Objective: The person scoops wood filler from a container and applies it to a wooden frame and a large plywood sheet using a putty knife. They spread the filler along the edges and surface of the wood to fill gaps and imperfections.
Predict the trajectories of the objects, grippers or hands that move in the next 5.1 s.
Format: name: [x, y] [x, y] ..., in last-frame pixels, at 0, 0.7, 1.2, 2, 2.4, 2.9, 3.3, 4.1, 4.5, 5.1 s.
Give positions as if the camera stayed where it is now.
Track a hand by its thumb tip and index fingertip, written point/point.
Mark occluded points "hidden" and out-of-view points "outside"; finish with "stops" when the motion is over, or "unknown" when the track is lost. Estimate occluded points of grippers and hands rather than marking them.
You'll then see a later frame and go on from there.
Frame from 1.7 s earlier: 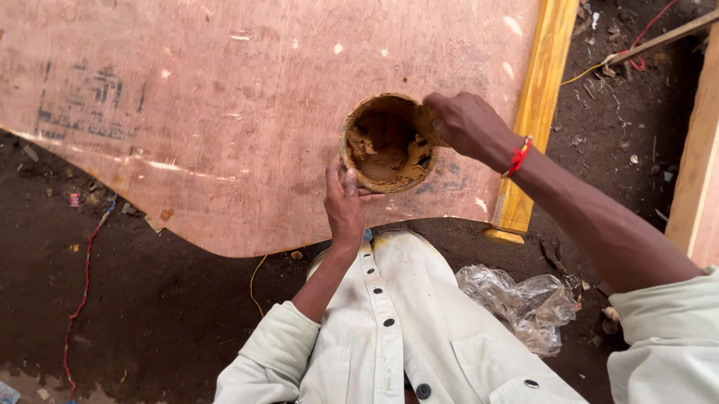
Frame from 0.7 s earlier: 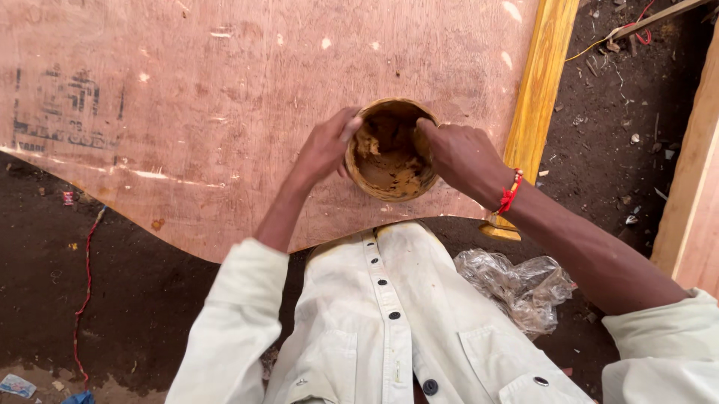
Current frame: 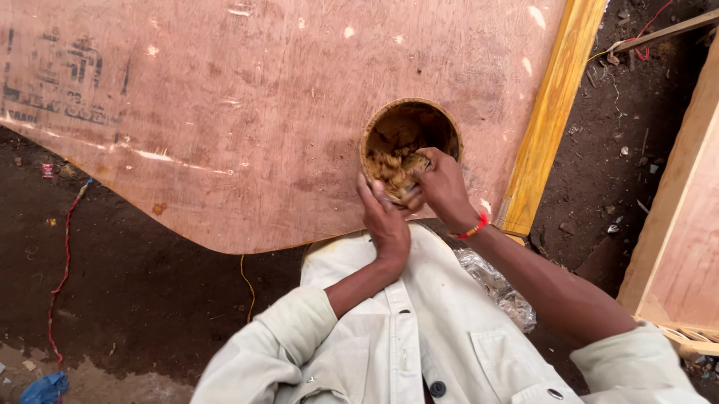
round tub of brown wood filler: [410, 149] [413, 149] [410, 151] [407, 146] [418, 143] [422, 144] [419, 146] [419, 149] [421, 138] [424, 139]
flat metal putty knife: [413, 168] [398, 150] [460, 211] [429, 161] [462, 134] [445, 148] [433, 137] [411, 117] [401, 156] [406, 154]
left hand: [377, 177]/[359, 161] [368, 128]/[364, 119] [367, 130]/[362, 116] [369, 150]/[353, 134] [360, 165]/[356, 152] [379, 150]/[366, 125] [383, 149]/[371, 120] [371, 148]/[378, 135] [370, 147]/[369, 125] [370, 148]/[371, 125]
right hand: [412, 171]/[414, 156] [419, 163]/[423, 164] [477, 238]/[463, 222] [431, 160]/[426, 149] [473, 140]/[461, 119] [457, 147]/[460, 144] [445, 100]/[444, 111] [425, 117]/[415, 114] [409, 159]/[398, 168] [409, 173]/[402, 181]

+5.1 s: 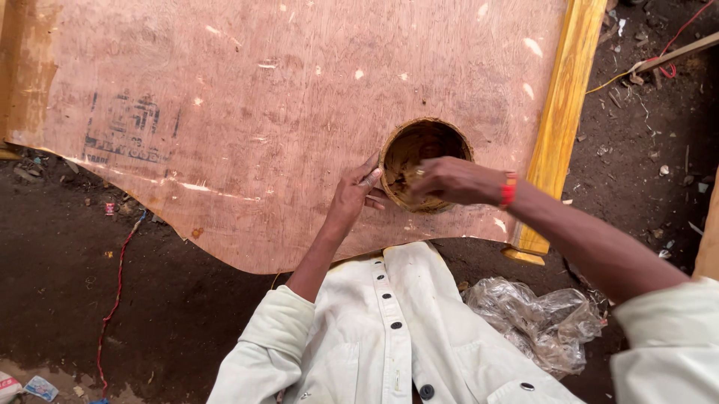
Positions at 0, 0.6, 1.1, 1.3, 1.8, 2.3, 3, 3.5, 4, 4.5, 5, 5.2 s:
flat metal putty knife: [411, 175] [463, 206] [449, 203] [501, 224] [497, 211] [466, 172] [510, 230] [509, 183] [473, 159] [446, 190] [421, 161] [442, 205]
left hand: [378, 170]/[379, 151] [391, 162]/[383, 134] [391, 164]/[382, 139] [389, 165]/[381, 141] [392, 163]/[384, 141] [389, 168]/[383, 146] [390, 165]/[381, 143] [392, 167]/[386, 143] [388, 167]/[377, 144] [388, 162]/[382, 140] stops
right hand: [415, 192]/[410, 200] [481, 234]/[463, 222] [466, 228]/[453, 225] [516, 226]/[506, 228] [513, 204]/[513, 199] [482, 185]/[481, 179] [524, 238]/[518, 225] [518, 182]/[524, 167] [464, 154]/[460, 151] [446, 188]/[444, 182] [452, 183]/[440, 163] [459, 221]/[438, 203]

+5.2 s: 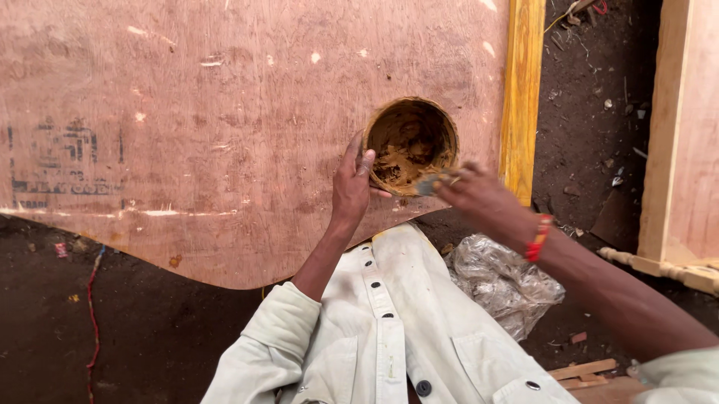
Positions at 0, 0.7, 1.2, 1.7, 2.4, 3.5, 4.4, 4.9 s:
round tub of brown wood filler: [410, 147] [377, 99] [328, 80] stops
flat metal putty knife: [433, 183] [491, 136] [417, 174] [357, 150] [366, 208] [475, 201] [488, 251] [522, 237]
left hand: [371, 151]/[363, 128] [336, 109]/[327, 90] [258, 138]/[244, 122] [235, 179]/[239, 163] [247, 242]/[247, 227] [307, 264]/[311, 251] [315, 228]/[321, 213] [287, 105]/[283, 87]
right hand: [452, 196]/[429, 181] [504, 141]/[505, 137] [425, 165]/[424, 167] [363, 158]/[358, 158] [369, 209]/[360, 197] [481, 208]/[474, 206] [489, 258]/[483, 248] [520, 243]/[518, 228]

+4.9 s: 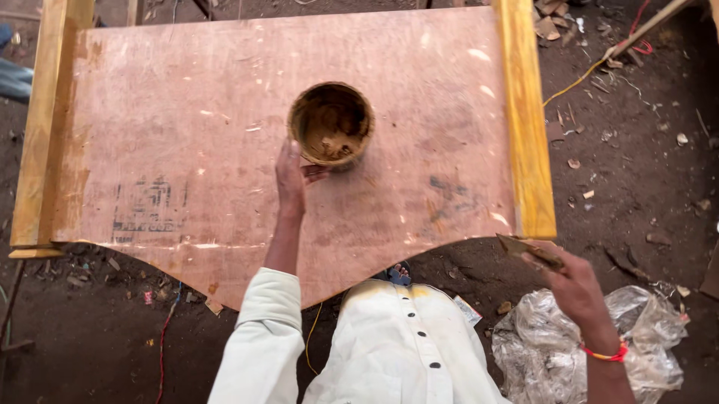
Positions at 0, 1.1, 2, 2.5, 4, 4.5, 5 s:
flat metal putty knife: [528, 252] [332, 134] [402, 51] [485, 7] [476, 7] [482, 34] [484, 73]
left hand: [292, 141]/[295, 131] [287, 144]/[306, 140] [292, 160]/[290, 151] [331, 172]/[305, 171] [345, 174]/[304, 178] [348, 183]/[302, 186] [349, 185]/[303, 185]
right hand: [526, 259]/[523, 244] [347, 135]/[344, 134] [403, 53]/[397, 52] [493, 3]/[488, 6] outside/[483, 4] [499, 25]/[489, 28] [501, 72]/[494, 75]

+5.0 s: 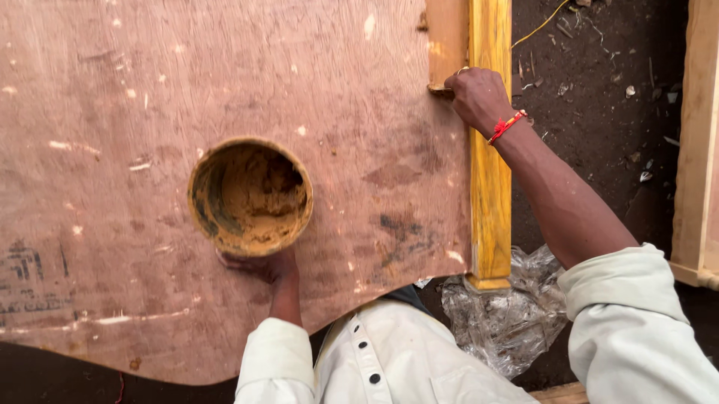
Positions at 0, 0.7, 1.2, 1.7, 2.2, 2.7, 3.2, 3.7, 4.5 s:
flat metal putty knife: [440, 90] [445, 204] [450, 270] [431, 141] [446, 174] [436, 103] [448, 226] [450, 210] [438, 231]
left hand: [285, 226]/[223, 245] [262, 238]/[236, 225] [265, 260]/[248, 242] [268, 256]/[245, 238] stops
right hand: [460, 92]/[452, 93] [461, 205]/[455, 206] [464, 281]/[458, 276] [453, 145]/[441, 141] [445, 190]/[449, 178] [454, 98]/[440, 98] [457, 230]/[454, 223] [467, 214]/[448, 212] [447, 226]/[440, 224]

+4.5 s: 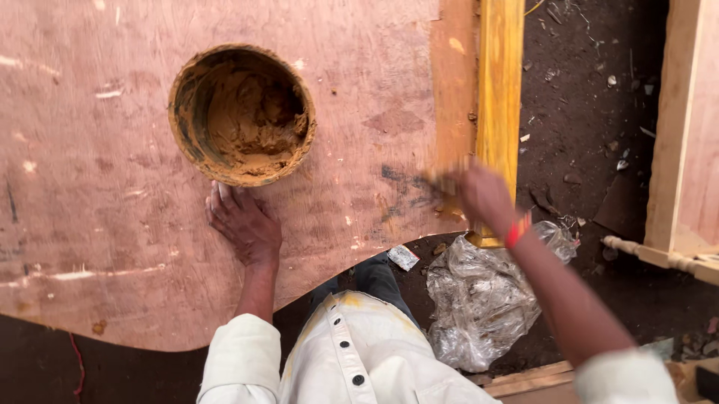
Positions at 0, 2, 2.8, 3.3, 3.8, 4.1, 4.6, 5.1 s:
flat metal putty knife: [442, 181] hidden [456, 179] [457, 208] [439, 83] [455, 215] [453, 87] [448, 227]

